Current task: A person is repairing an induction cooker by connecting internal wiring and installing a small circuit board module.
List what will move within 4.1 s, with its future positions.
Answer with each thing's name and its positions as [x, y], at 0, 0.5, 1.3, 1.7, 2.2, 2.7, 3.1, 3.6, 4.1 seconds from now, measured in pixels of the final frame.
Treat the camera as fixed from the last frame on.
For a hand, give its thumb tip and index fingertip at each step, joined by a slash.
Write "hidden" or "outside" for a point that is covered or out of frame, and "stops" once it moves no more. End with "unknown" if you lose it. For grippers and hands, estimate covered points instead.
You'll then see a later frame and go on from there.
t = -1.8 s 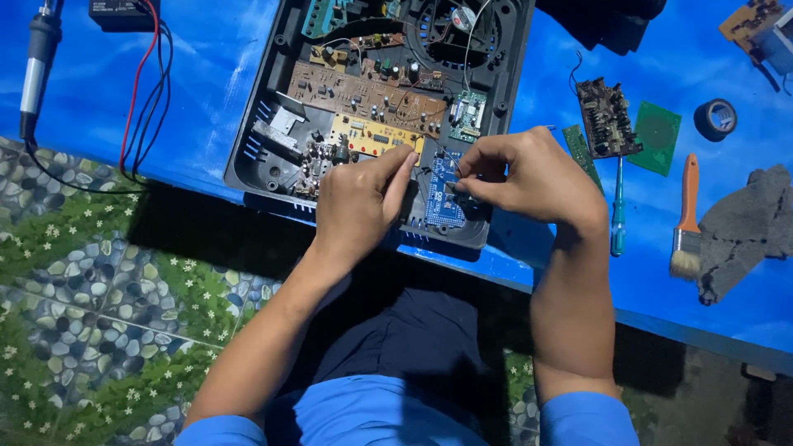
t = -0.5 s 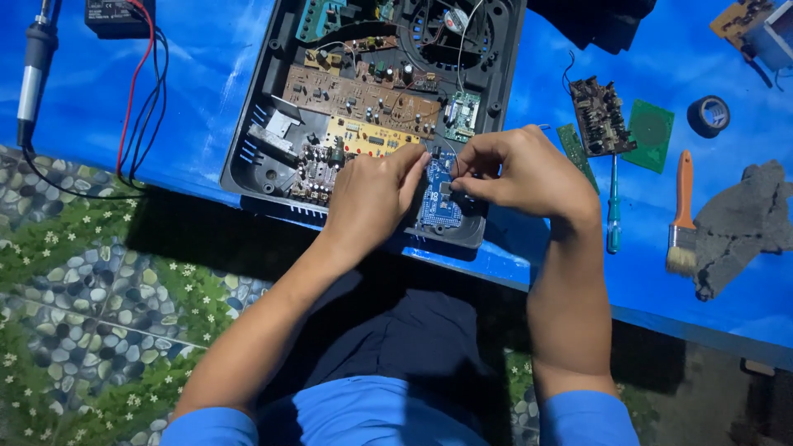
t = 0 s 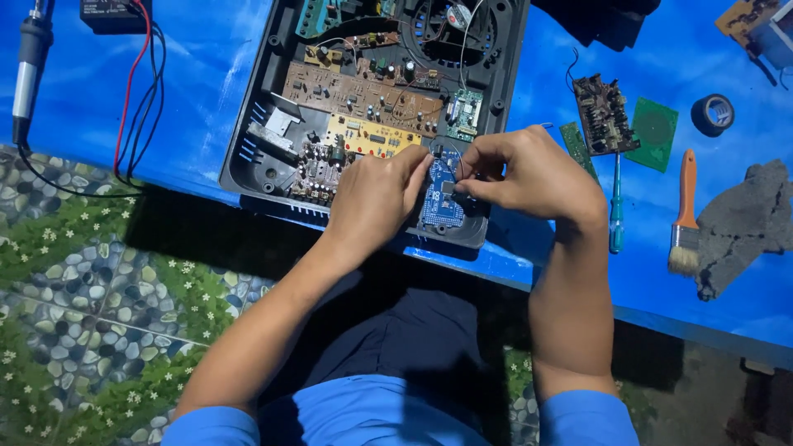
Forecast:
thin dark jumper wire: [454, 156] [456, 154] [456, 156] [457, 158] [453, 156] [454, 156] [457, 153] [422, 128] [417, 133]
left hand: [421, 161]/[425, 162] [421, 160]/[423, 158] [422, 159]/[423, 160] [420, 159]/[423, 158] [422, 161]/[423, 160] [421, 159]/[422, 158] [420, 159]/[421, 160] [373, 120]/[390, 115] [370, 128]/[384, 121]
right hand: [471, 185]/[466, 181] [474, 179]/[468, 179] [474, 187]/[471, 184] [472, 189]/[474, 187] [470, 192]/[467, 188] [471, 188]/[468, 189] [471, 181]/[463, 172] [472, 154]/[461, 148] [464, 133]/[459, 136]

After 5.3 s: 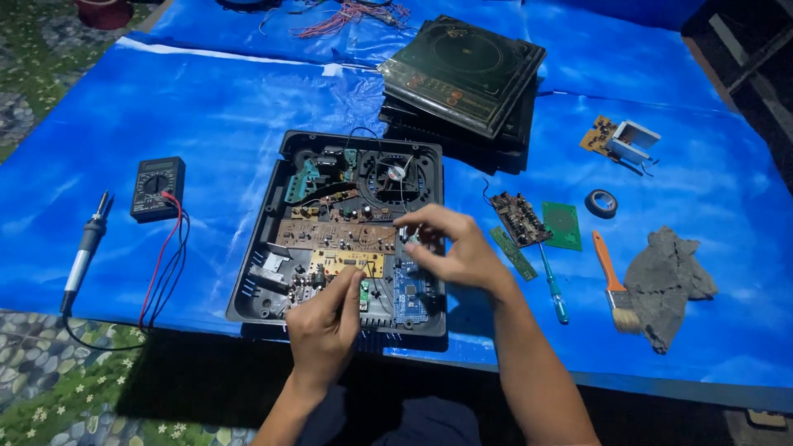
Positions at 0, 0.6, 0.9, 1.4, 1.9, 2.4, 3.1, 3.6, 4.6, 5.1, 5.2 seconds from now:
thin dark jumper wire: [375, 280] [383, 264] [387, 264] [391, 270] [408, 270] [410, 273] [407, 276] [408, 276] [412, 268] [409, 274] [408, 275]
left hand: [357, 278]/[361, 265] [379, 269]/[387, 262] [377, 269]/[383, 262] [383, 273]/[386, 267] [394, 281]/[397, 276] [393, 285]/[397, 281] stops
right hand: [408, 250]/[397, 226] [390, 273]/[378, 249] [405, 265]/[397, 260] [409, 276]/[400, 273] [424, 286]/[414, 274] [427, 289]/[416, 280] [424, 293]/[414, 287] [423, 304]/[409, 286] [428, 289]/[417, 267] [430, 300]/[420, 292] [432, 300]/[422, 296]

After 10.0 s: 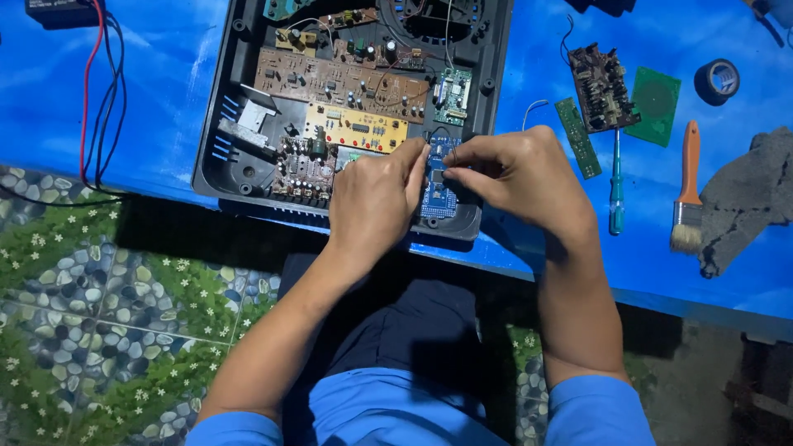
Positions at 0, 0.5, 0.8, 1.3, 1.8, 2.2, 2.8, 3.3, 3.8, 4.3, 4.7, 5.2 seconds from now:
thin dark jumper wire: [441, 130] [441, 135] [441, 136] [440, 134] [440, 132] [440, 130] [437, 138] [438, 137] [441, 129] [430, 134] [427, 131] [417, 110]
left hand: [418, 149]/[420, 150] [418, 153]/[420, 154] [418, 154]/[420, 155] [418, 153]/[420, 154] [417, 152]/[419, 151] [418, 151]/[420, 150] [421, 152]/[424, 148] [418, 149]/[421, 146] [409, 141]/[416, 135] [409, 143]/[421, 127] [400, 136]/[406, 125] [369, 134]/[379, 97]
right hand: [462, 174]/[450, 164] [456, 179]/[449, 169] [456, 183]/[453, 174] [449, 178]/[447, 170] [448, 177]/[444, 167] [445, 176]/[443, 156] [444, 144]/[438, 132] [454, 140]/[448, 137] [463, 126]/[457, 122] [437, 139]/[433, 129] [443, 130]/[438, 122] [437, 111]/[431, 105]

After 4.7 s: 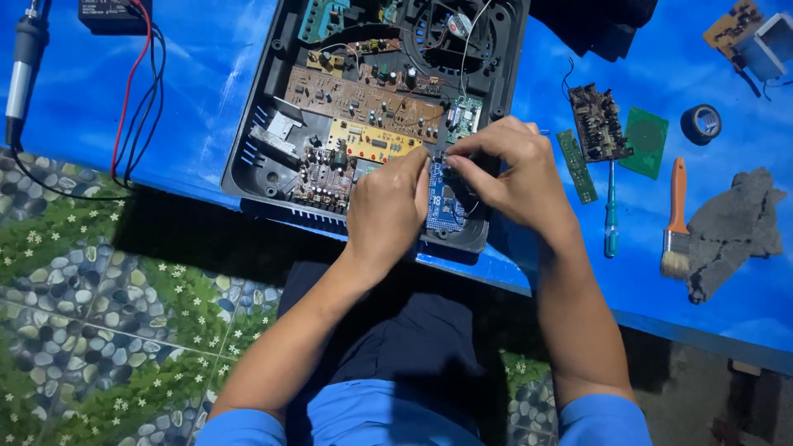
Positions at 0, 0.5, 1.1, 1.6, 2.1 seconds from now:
thin dark jumper wire: [442, 157] [432, 141] stops
left hand: [419, 160]/[424, 152] [389, 159]/[400, 128] [381, 156]/[393, 127] [383, 157]/[395, 131] [387, 164]/[392, 124]
right hand: [455, 158]/[452, 151] [450, 143]/[445, 138] [444, 142]/[441, 135] [445, 138]/[443, 137] [451, 145]/[444, 132]

